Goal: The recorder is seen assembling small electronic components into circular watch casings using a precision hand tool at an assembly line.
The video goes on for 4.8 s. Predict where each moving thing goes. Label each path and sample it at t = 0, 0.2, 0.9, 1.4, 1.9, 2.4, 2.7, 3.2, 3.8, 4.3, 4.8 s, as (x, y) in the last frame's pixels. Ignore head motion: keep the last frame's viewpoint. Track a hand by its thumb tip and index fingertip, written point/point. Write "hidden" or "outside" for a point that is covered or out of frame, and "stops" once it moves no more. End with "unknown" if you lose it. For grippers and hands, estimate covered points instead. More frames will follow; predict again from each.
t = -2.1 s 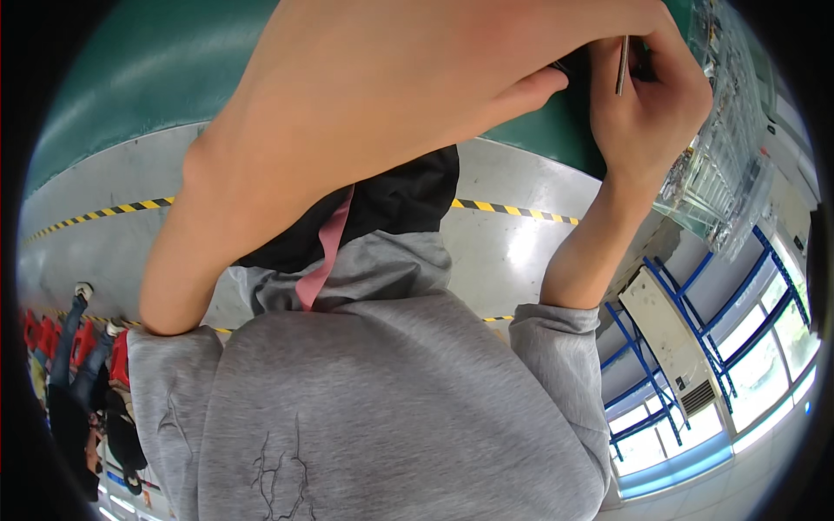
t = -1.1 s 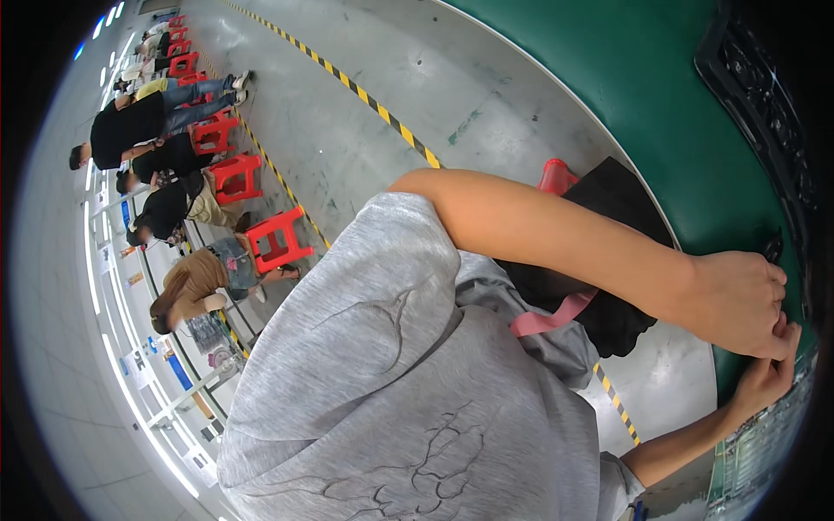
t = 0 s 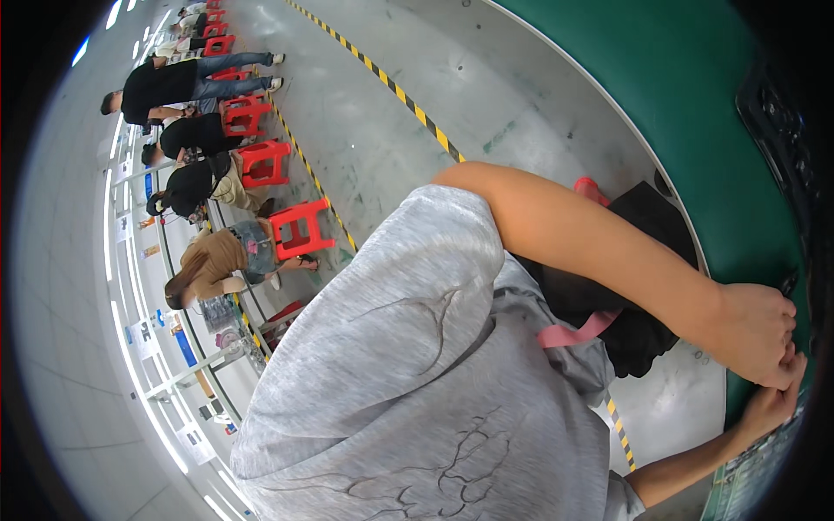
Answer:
thin metal tweezers: hidden hidden hidden hidden (778, 417) (781, 420) hidden (796, 368) hidden hidden (795, 355)
left hand: (766, 363)/(772, 353) (764, 383)/(774, 379) (750, 360)/(800, 350) (746, 356)/(801, 353) (748, 353)/(800, 351) (748, 355)/(800, 354) (747, 356)/(801, 353) (748, 356)/(803, 348) (747, 351)/(801, 371) unknown
right hand: (785, 366)/(797, 353) (778, 385)/(789, 372) unknown

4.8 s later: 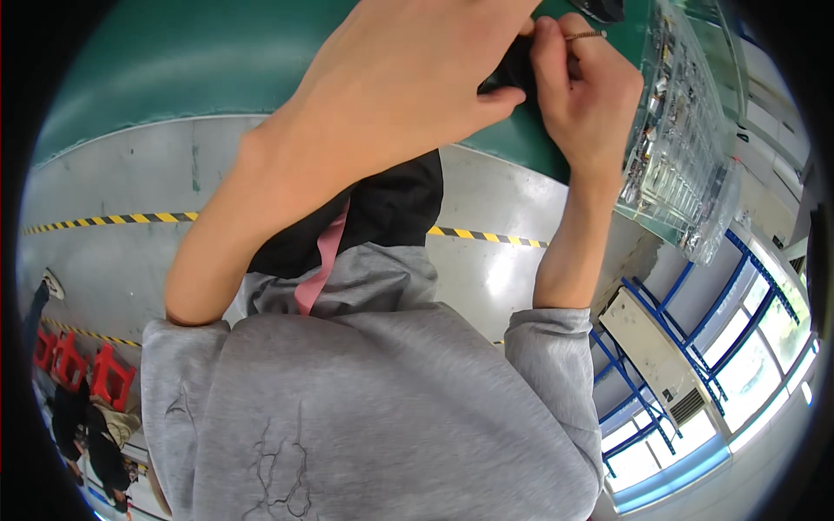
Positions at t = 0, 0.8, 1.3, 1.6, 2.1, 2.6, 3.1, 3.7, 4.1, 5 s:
thin metal tweezers: (577, 36) (662, 96) (622, 91) (617, 91) (665, 125) (642, 128) (654, 171) (593, 230) (558, 266) (553, 277)
round black watch casing: (513, 68) (555, 57) hidden hidden hidden hidden hidden (502, 157) (484, 177) (479, 184)
small black watch module: hidden (606, 93) (599, 90) (596, 88) (590, 85) (597, 96) (604, 98) stops
right hand: (539, 27)/(551, 44) (666, 73)/(651, 31) (613, 53)/(597, 27) (611, 52)/(599, 23) (657, 105)/(628, 90) (631, 99)/(609, 85) (642, 129)/(625, 103) (503, 141)/(527, 182) (470, 154)/(508, 195) (455, 161)/(495, 198)

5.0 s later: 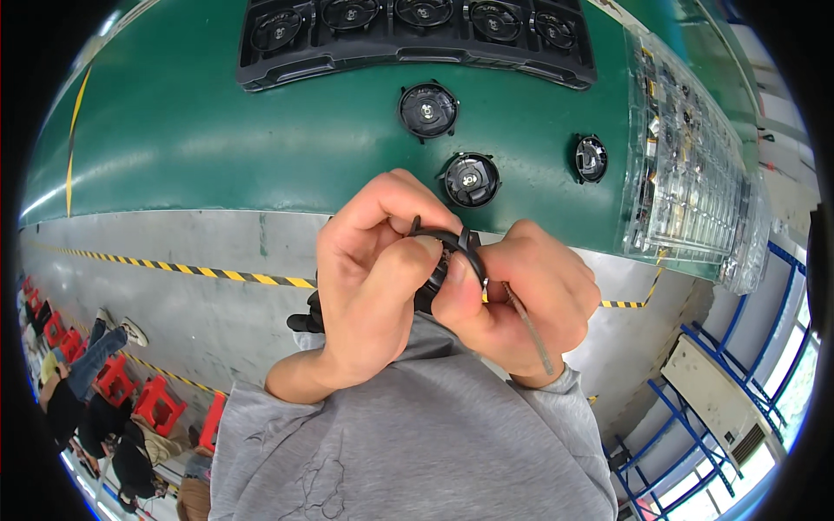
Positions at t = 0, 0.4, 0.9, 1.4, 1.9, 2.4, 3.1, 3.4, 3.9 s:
thin metal tweezers: (525, 323) (525, 317) (512, 279) (501, 292) (492, 284) (536, 224) (520, 227) (557, 218) (508, 200)
round black watch casing: (447, 264) (443, 262) (427, 249) (417, 264) (420, 253) outside outside stops
round black watch casing: outside outside outside outside outside outside outside (428, 60) (456, 171)
left hand: (424, 248)/(444, 230) (423, 249)/(448, 225) (414, 231)/(429, 213) (399, 243)/(407, 229) (397, 233)/(397, 225) outside outside (423, 76)/(419, 39) (438, 171)/(436, 145)
right hand: (442, 249)/(481, 269) (442, 244)/(480, 261) (441, 247)/(459, 251) (431, 259)/(448, 262) (425, 254)/(442, 257) (506, 175)/(513, 192) (502, 182)/(510, 196) (532, 183)/(535, 178) (468, 160)/(485, 152)

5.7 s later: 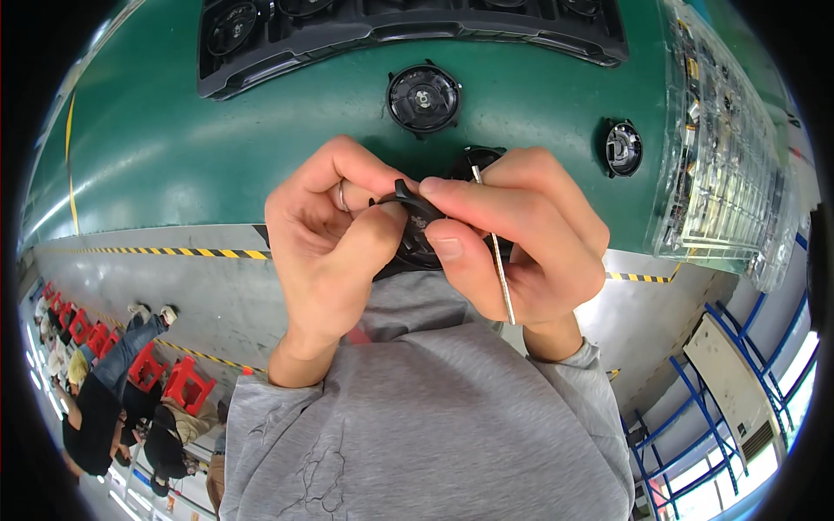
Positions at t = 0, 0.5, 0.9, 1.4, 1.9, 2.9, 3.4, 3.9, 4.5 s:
thin metal tweezers: (494, 245) (493, 242) (584, 224) (546, 213) (568, 189) (578, 219) (594, 162) (595, 7) (607, 38)
round black watch casing: (412, 224) (412, 220) (322, 92) outside outside stops
round black watch casing: outside outside outside outside (480, 70) (538, 147) (536, 90) outside outside
left hand: (385, 207)/(392, 192) (390, 200)/(392, 186) (290, 77)/(292, 63) outside (457, 52)/(439, 24) (504, 158)/(506, 131) (522, 96)/(507, 88) outside outside
right hand: (417, 221)/(432, 176) (420, 223)/(434, 174) (553, 172)/(540, 164) (522, 165)/(516, 164) (528, 147)/(533, 128) (539, 152)/(553, 151) (573, 96)/(580, 109) outside (561, 4)/outside

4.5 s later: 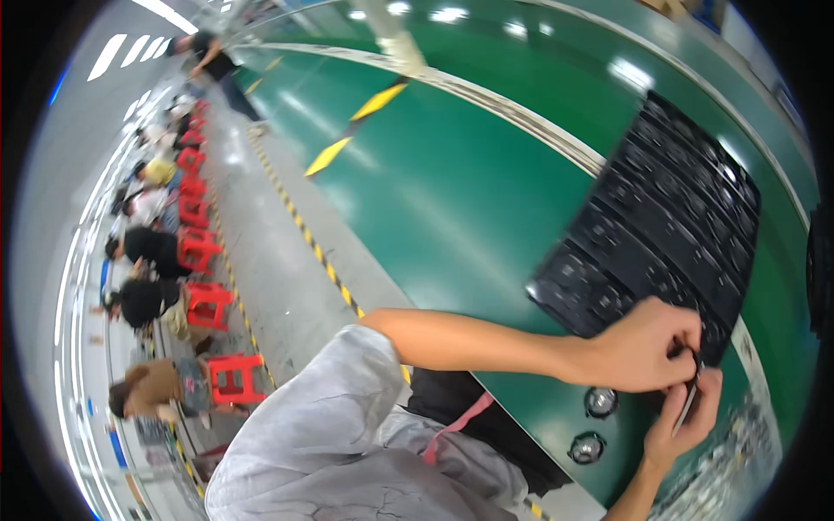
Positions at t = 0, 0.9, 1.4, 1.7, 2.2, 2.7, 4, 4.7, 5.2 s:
thin metal tweezers: (685, 404) (669, 389) (665, 392) (665, 396) (689, 403) (679, 392) (656, 396) (663, 396) (675, 395)
round black watch casing: (691, 361) (662, 345) (663, 341) (663, 343) (635, 233) hidden hidden hidden hidden
round black watch casing: (668, 283) (668, 283) (668, 283) (668, 283) (668, 283) (668, 283) (630, 264) hidden hidden
left hand: (684, 353)/(682, 346) (652, 323)/(671, 334) (653, 318)/(669, 326) (653, 319)/(668, 329) (636, 218)/(649, 218) (642, 263)/(645, 251) (619, 245)/(610, 231) (657, 297)/(654, 277) (656, 285)/(655, 258)
right hand: (681, 379)/(691, 368) (649, 358)/(675, 356) (649, 357)/(675, 356) (650, 358)/(676, 357) (694, 359)/(697, 356) (681, 355)/(684, 355) (655, 359)/(661, 362) (672, 366)/(668, 362) (671, 358)/(674, 355)

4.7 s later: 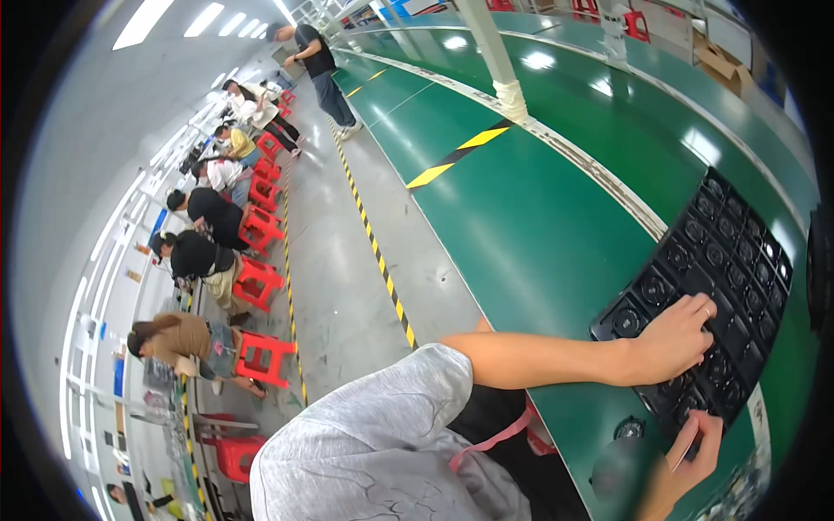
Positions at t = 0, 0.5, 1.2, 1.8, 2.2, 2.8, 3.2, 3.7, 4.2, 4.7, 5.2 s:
thin metal tweezers: (684, 447) (696, 442) (713, 438) (707, 439) (701, 440) (693, 442) (685, 443) (689, 452) (688, 452) (698, 454) (713, 450)
round black watch casing: hidden hidden (713, 388) (710, 392) (705, 401) (699, 395) (698, 399) (701, 401) (699, 399) (702, 402) (700, 335)
left hand: (696, 364)/(698, 346) (697, 354)/(702, 330) (710, 399)/(717, 389) (706, 401)/(708, 392) (698, 394)/(706, 384) (690, 386)/(700, 384) (690, 383)/(700, 387) (690, 383)/(700, 388) (688, 373)/(699, 383) (689, 385)/(703, 379) (697, 318)/(707, 314)
right hand: (697, 421)/(695, 417) (700, 408)/(701, 408) (721, 412)/(723, 407) (713, 403)/(717, 407) (708, 411)/(712, 409) (698, 407)/(705, 412) (690, 406)/(701, 414) (693, 410)/(702, 417) (689, 410)/(701, 416) (700, 414)/(709, 418) (726, 411)/(726, 408)

